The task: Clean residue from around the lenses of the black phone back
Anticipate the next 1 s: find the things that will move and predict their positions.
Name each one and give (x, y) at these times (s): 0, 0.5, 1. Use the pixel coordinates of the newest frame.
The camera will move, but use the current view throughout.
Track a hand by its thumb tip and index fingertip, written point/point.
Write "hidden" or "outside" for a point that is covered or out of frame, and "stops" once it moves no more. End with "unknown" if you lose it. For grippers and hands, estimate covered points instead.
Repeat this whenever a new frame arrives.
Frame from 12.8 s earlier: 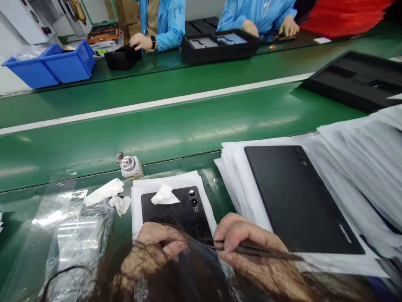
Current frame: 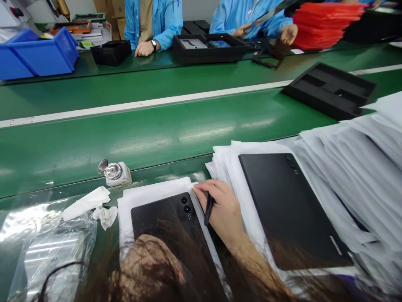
black tweezers: (209, 210) (175, 220) (245, 253)
small white wipe: (195, 186) (158, 197) (155, 202)
right hand: (194, 188)/(190, 191) (163, 194)/(162, 202) (220, 256)/(219, 253)

